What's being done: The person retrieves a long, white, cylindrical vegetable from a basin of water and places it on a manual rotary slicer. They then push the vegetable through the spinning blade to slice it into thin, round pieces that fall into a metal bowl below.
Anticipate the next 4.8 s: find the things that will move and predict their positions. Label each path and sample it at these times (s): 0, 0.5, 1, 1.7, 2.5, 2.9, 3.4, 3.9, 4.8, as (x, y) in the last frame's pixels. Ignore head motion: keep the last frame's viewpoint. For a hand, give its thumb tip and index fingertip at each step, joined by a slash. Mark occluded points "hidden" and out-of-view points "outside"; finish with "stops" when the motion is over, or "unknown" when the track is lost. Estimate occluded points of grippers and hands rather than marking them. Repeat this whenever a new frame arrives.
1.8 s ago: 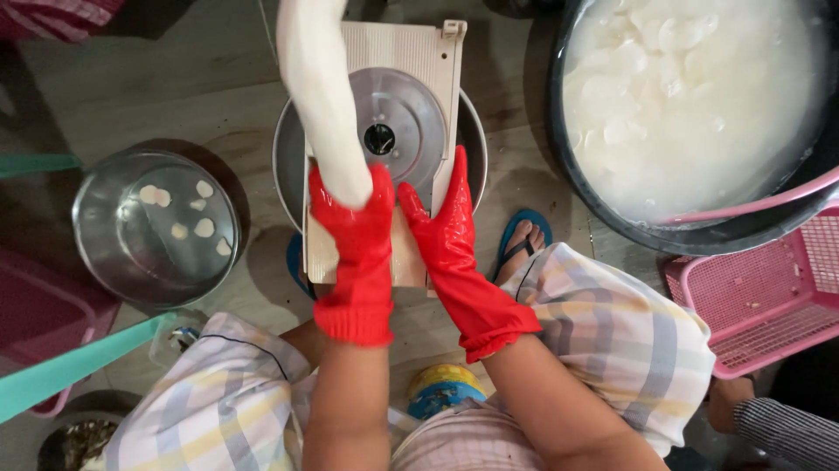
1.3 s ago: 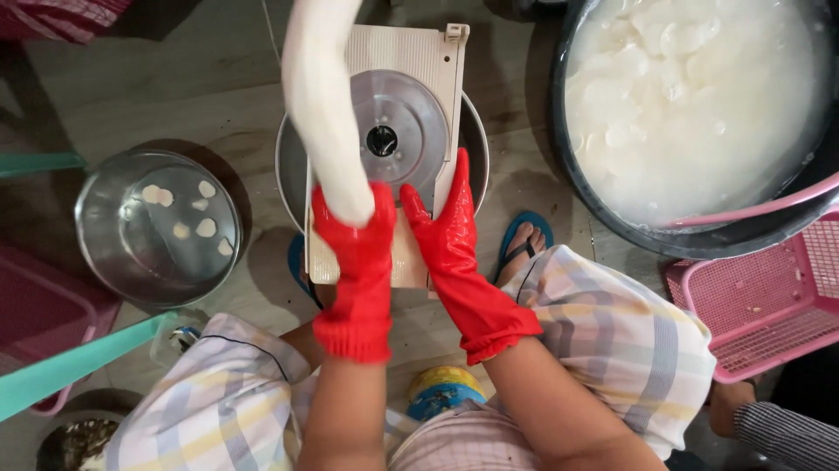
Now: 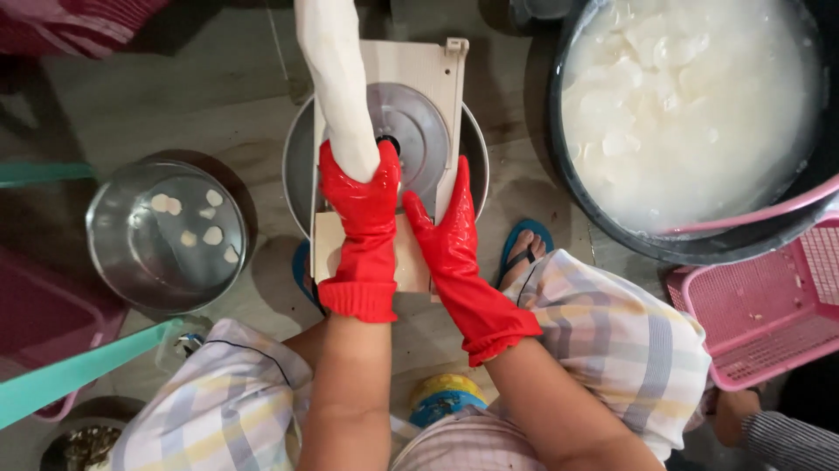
long white peeled vegetable: (337, 76) (339, 71) (344, 87) (344, 71) (339, 118) (344, 73) (339, 67) (339, 84) (346, 66)
left hand: (385, 146)/(339, 135) (379, 136)/(343, 129) (383, 154)/(346, 148) (386, 133)/(347, 126) (389, 200)/(345, 192) (386, 134)/(338, 129) (379, 124)/(330, 124) (379, 157)/(342, 151) (385, 127)/(345, 121)

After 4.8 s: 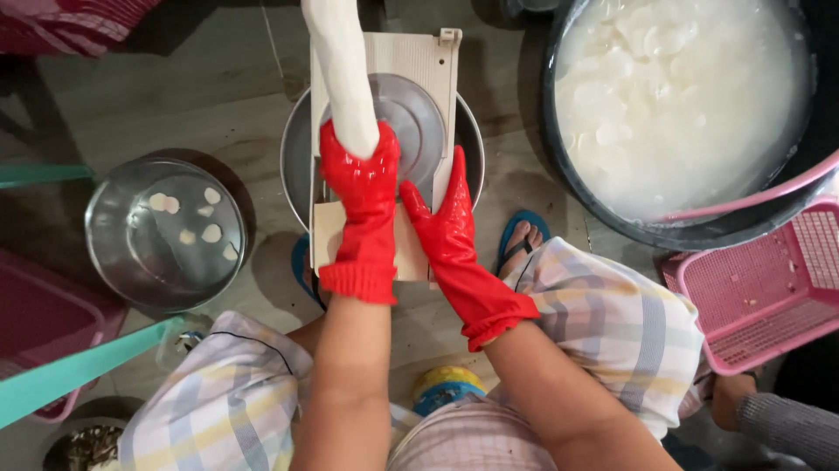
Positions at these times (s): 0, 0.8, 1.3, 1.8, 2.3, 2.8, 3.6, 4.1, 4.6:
long white peeled vegetable: (342, 63) (341, 75) (332, 59) (341, 58) (345, 71) (348, 80) (335, 59) (242, 97) (259, 215)
left hand: (381, 123)/(342, 117) (381, 152)/(343, 146) (374, 121)/(327, 124) (380, 124)/(340, 118) (385, 130)/(341, 123) (381, 135)/(335, 134) (385, 119)/(330, 107) (396, 189)/(366, 159) (390, 287)/(372, 208)
right hand: (404, 179)/(462, 145) (404, 180)/(462, 148) (405, 182)/(462, 147) (406, 178)/(462, 146) (405, 177)/(460, 146) (404, 176)/(460, 145) (406, 181)/(462, 148) (433, 210)/(422, 168) (408, 236)/(393, 187)

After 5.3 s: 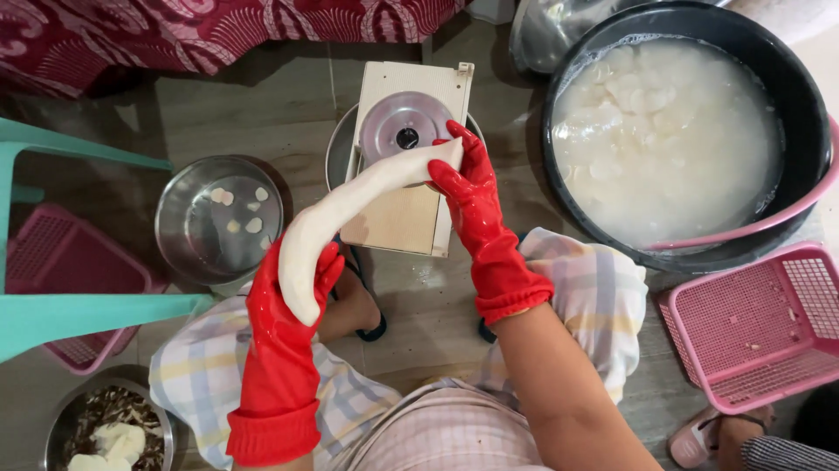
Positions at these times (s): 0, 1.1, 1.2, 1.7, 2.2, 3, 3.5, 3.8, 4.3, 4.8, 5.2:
long white peeled vegetable: (338, 207) (378, 243) (379, 242) (386, 232) (385, 250) (396, 218) (400, 206) (391, 248) (394, 242) (391, 240) (389, 251)
left hand: (319, 259)/(344, 233) (389, 289)/(346, 245) (390, 290)/(348, 246) (396, 274)/(355, 231) (400, 302)/(358, 259) (418, 270)/(379, 225) (418, 262)/(379, 221) (407, 293)/(373, 253) (413, 286)/(379, 246) (414, 288)/(375, 248) (413, 298)/(372, 259)
right hand: (432, 167)/(453, 126) (420, 169)/(461, 155) (419, 167)/(460, 155) (417, 161)/(460, 151) stops

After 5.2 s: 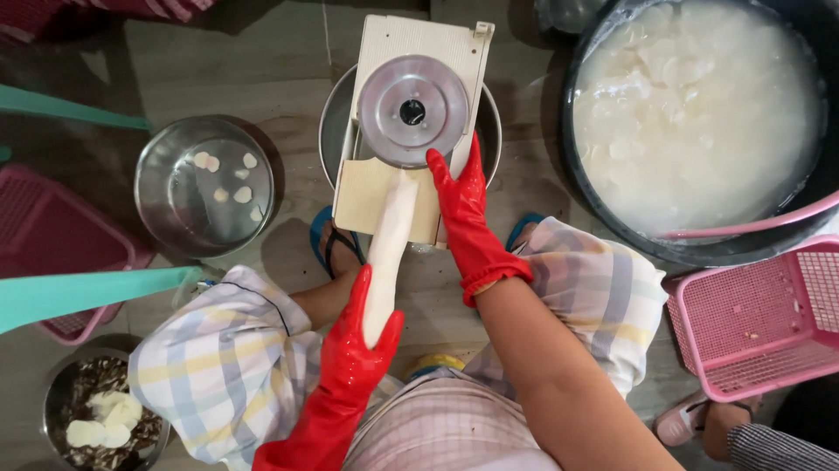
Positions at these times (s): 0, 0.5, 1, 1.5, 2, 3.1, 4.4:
long white peeled vegetable: (387, 256) (388, 260) (387, 256) (388, 254) (390, 252) (389, 261) (402, 200)
left hand: (412, 309)/(367, 267) (414, 320)/(365, 281) (405, 307)/(365, 265) (402, 310)/(365, 271) (400, 311)/(358, 270) (379, 310)/(349, 266) (406, 316)/(362, 274)

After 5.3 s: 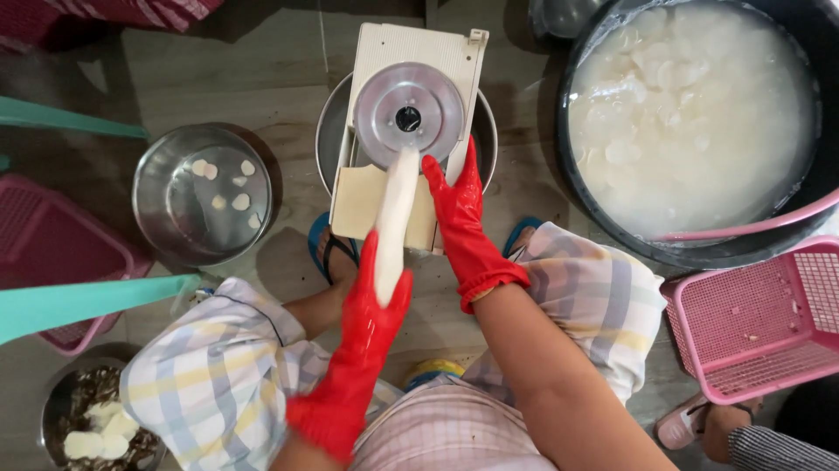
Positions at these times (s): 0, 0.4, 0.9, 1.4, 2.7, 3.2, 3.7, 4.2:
long white peeled vegetable: (395, 225) (384, 265) (381, 262) (383, 261) (396, 201) stops
left hand: (361, 272)/(393, 280) (400, 317)/(360, 277) (399, 311)/(358, 272) (397, 303)/(356, 256) (414, 262)/(371, 217) (421, 258)/(376, 210) (370, 266)/(378, 226) (373, 256)/(380, 218)

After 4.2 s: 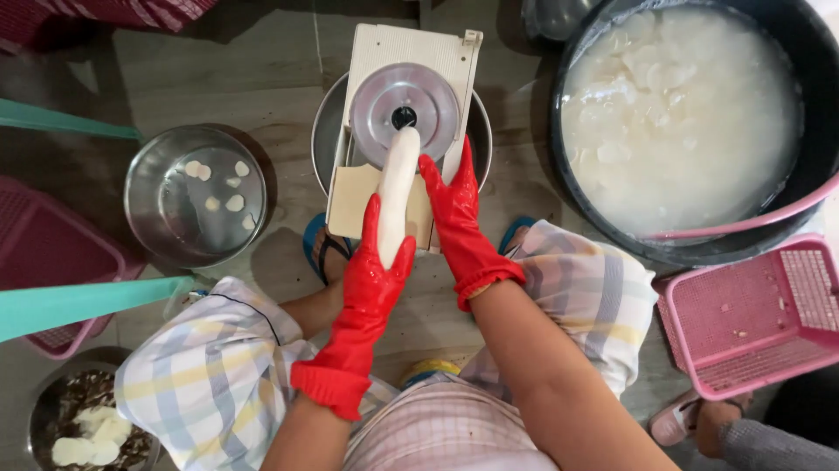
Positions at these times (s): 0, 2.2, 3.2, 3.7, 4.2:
long white peeled vegetable: (395, 196) (390, 235) (390, 226) (394, 221) (392, 213)
left hand: (371, 254)/(379, 216) (359, 272)/(397, 257) (405, 263)/(383, 226) (374, 260)/(408, 247) (366, 262)/(403, 242)

